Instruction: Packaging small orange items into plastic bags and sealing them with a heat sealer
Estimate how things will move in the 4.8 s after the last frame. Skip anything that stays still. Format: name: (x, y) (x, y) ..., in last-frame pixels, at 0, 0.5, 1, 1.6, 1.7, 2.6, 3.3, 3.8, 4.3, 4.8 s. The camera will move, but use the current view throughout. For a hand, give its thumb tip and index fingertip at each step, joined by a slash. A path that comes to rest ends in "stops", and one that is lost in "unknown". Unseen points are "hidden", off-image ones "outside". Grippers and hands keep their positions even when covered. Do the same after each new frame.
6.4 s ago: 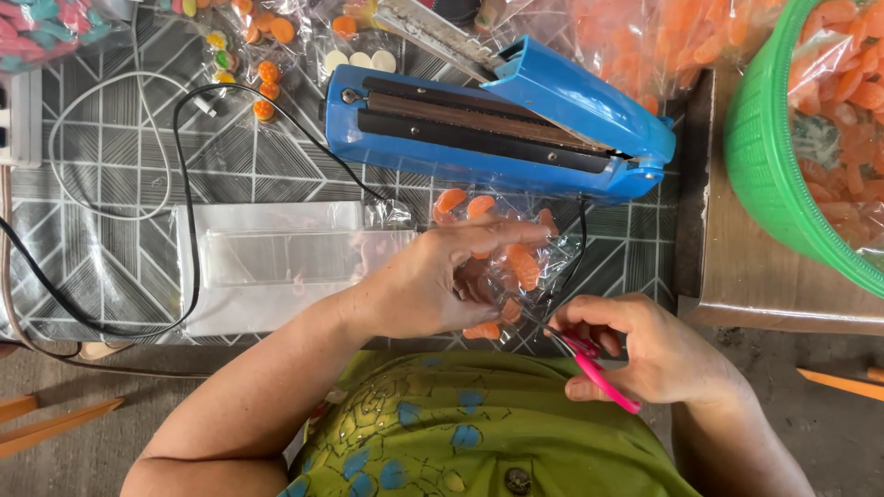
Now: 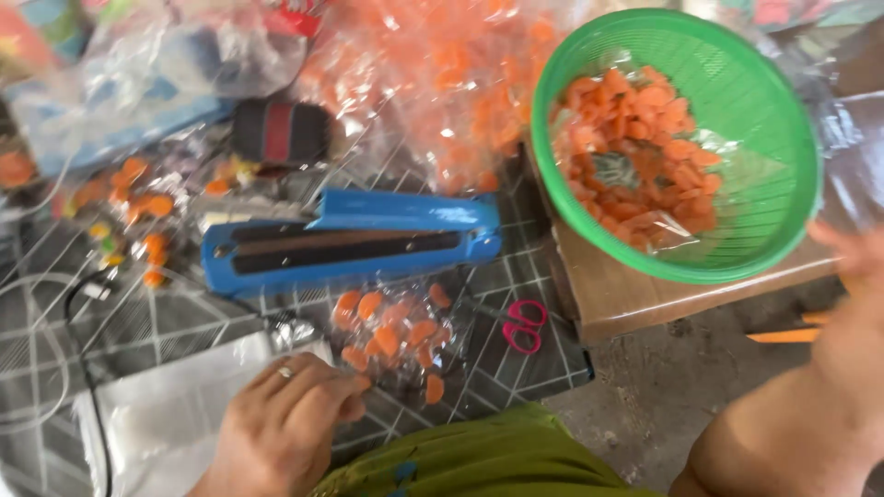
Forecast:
narrow clear plastic bag: hidden hidden (239, 401) (266, 388) (263, 394) (446, 319) (419, 312) (382, 302) (374, 351) (297, 305)
orange candy slice: hidden hidden hidden hidden hidden hidden (462, 263) (392, 315) (355, 346) (330, 366)
left hand: (354, 401)/(353, 400) (364, 401)/(350, 394) (258, 401)/(261, 384) (290, 384)/(278, 383) (296, 368)/(294, 363) (434, 313)/(436, 315) (400, 302)/(417, 279) (390, 315)/(394, 272) (402, 362)/(402, 362) (319, 364)/(324, 349)

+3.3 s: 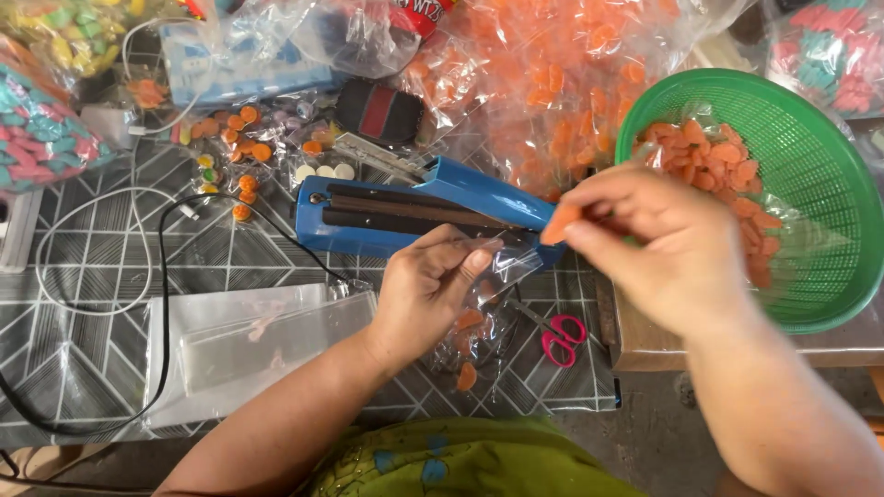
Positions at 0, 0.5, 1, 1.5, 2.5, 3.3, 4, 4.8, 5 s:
narrow clear plastic bag: (497, 269) (475, 246) (469, 279) (368, 253) (434, 220) (433, 220) (440, 227) stops
orange candy slice: (559, 224) (479, 262) (423, 293) (384, 315) (441, 229) (438, 229) (444, 232) stops
left hand: (484, 255)/(498, 243) (477, 261)/(485, 227) (470, 312)/(468, 314) (376, 311)/(381, 300) (444, 240)/(425, 265) (426, 227)/(429, 261) (435, 231)/(434, 266) (451, 238)/(456, 262) (449, 236)/(459, 265)
right hand: (569, 225)/(565, 201) (497, 266)/(491, 243) (496, 241)/(493, 264) (424, 160)/(426, 104) (388, 170)/(383, 99) (398, 156)/(388, 95) (378, 168)/(381, 118) (379, 167)/(389, 141) (380, 166)/(389, 142)

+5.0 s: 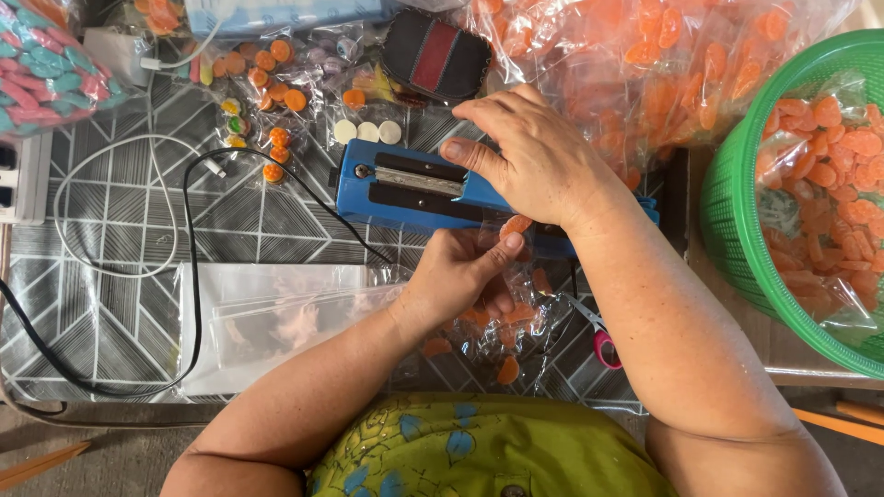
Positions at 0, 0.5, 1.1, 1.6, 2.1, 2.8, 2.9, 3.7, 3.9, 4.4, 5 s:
narrow clear plastic bag: (511, 221) (512, 219) (511, 221) (508, 212) (509, 206) (526, 211) (526, 218) (532, 232) stops
orange candy slice: (515, 226) (516, 224) (516, 227) (514, 229) (519, 234) (531, 237) stops
left hand: (520, 238)/(525, 268) (515, 233)/(515, 269) (513, 236)/(515, 270) (512, 239)/(518, 261) (510, 238)/(517, 265) (516, 238)/(540, 234) (516, 236)/(532, 246) (524, 251)/(522, 277) (521, 247)/(507, 280) stops
right hand: (449, 149)/(456, 111) (450, 147)/(458, 118) (449, 148)/(457, 131) (490, 126)/(494, 91) (560, 254)/(532, 211) (561, 96)/(536, 43) (526, 107)/(499, 57) (476, 122)/(486, 98) (477, 122)/(486, 101) (480, 121)/(489, 100) (479, 124)/(484, 109)

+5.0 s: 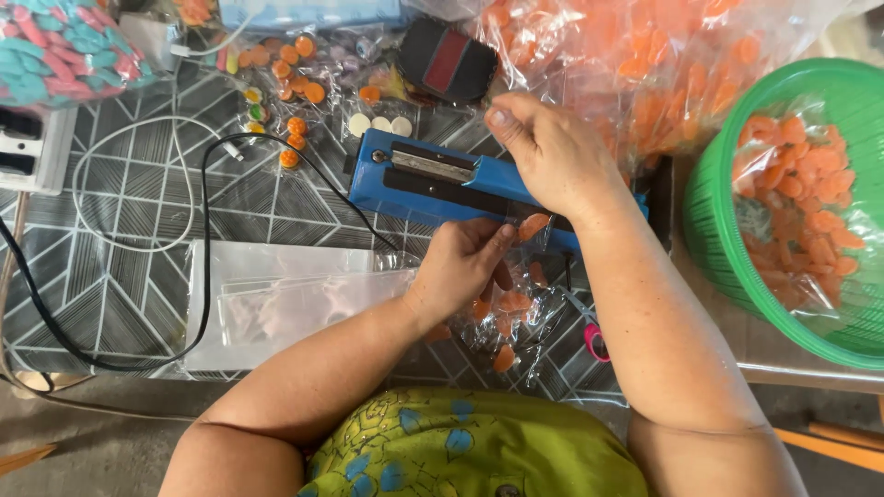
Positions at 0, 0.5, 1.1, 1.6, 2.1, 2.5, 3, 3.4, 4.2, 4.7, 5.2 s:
narrow clear plastic bag: (532, 221) (530, 202) (530, 202) (533, 198) (519, 204) (515, 217) (517, 218) stops
orange candy slice: (532, 226) (532, 228) (531, 228) (530, 228) (517, 234) (514, 237) (521, 232) stops
left hand: (513, 228)/(504, 265) (515, 227)/(518, 249) (509, 227)/(515, 251) (516, 234)/(510, 241) (501, 232)/(494, 273) (496, 234)/(504, 270) (514, 233)/(511, 261) (516, 237)/(511, 246) (518, 238)/(514, 249) (519, 238)/(515, 248) (515, 230)/(518, 254)
right hand: (491, 111)/(492, 105) (613, 203)/(594, 189) (542, 233)/(519, 186) (582, 244)/(564, 215) (554, 86)/(532, 49) (484, 102)/(491, 89) (471, 104)/(485, 110) (469, 99)/(478, 124) (472, 104)/(472, 126) (473, 99)/(478, 126) (537, 96)/(525, 94)

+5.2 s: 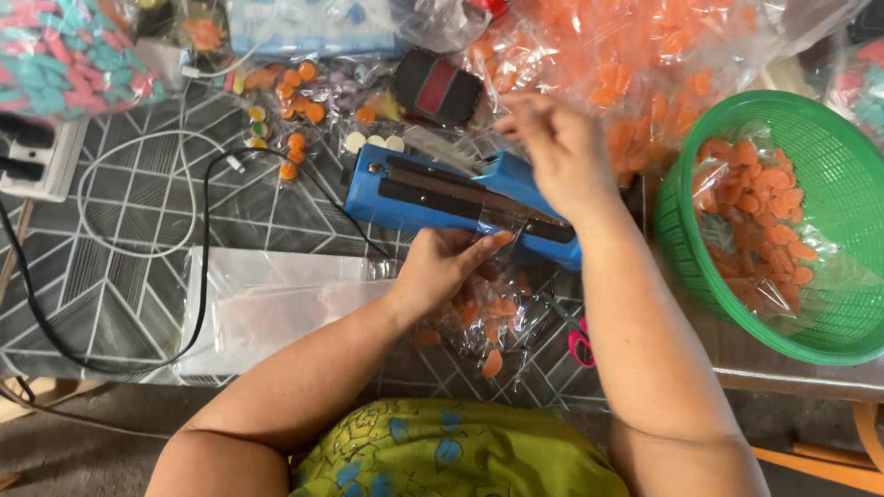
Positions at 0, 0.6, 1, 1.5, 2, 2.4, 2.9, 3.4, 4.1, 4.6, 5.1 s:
narrow clear plastic bag: (501, 220) (496, 214) (502, 215) (512, 209) (510, 232) (486, 259) (515, 305) (531, 296) (531, 287) (533, 285) (537, 277)
orange candy slice: (501, 239) (496, 246) (500, 253) (504, 262) (509, 272) (491, 330) hidden hidden hidden hidden hidden
orange candy slice: hidden hidden hidden hidden hidden hidden hidden hidden (597, 274) (563, 276) (570, 262)
left hand: (496, 235)/(498, 258) (483, 235)/(489, 266) (486, 240)/(490, 276) (500, 242)/(482, 255) (498, 271)/(483, 300) (486, 199)/(504, 201) (511, 274)/(511, 272) (541, 294)/(539, 306) (545, 306)/(526, 314) (544, 305)/(546, 292) (546, 306)/(547, 287)
right hand: (511, 110)/(501, 110) (530, 252)/(523, 203) (507, 236)/(489, 193) (547, 252)/(527, 210) (514, 274)/(505, 268) (492, 336)/(489, 335) (530, 361)/(529, 344) (719, 199)/(716, 180) (614, 274)/(599, 261) (574, 275)/(575, 264) (578, 259)/(578, 258)

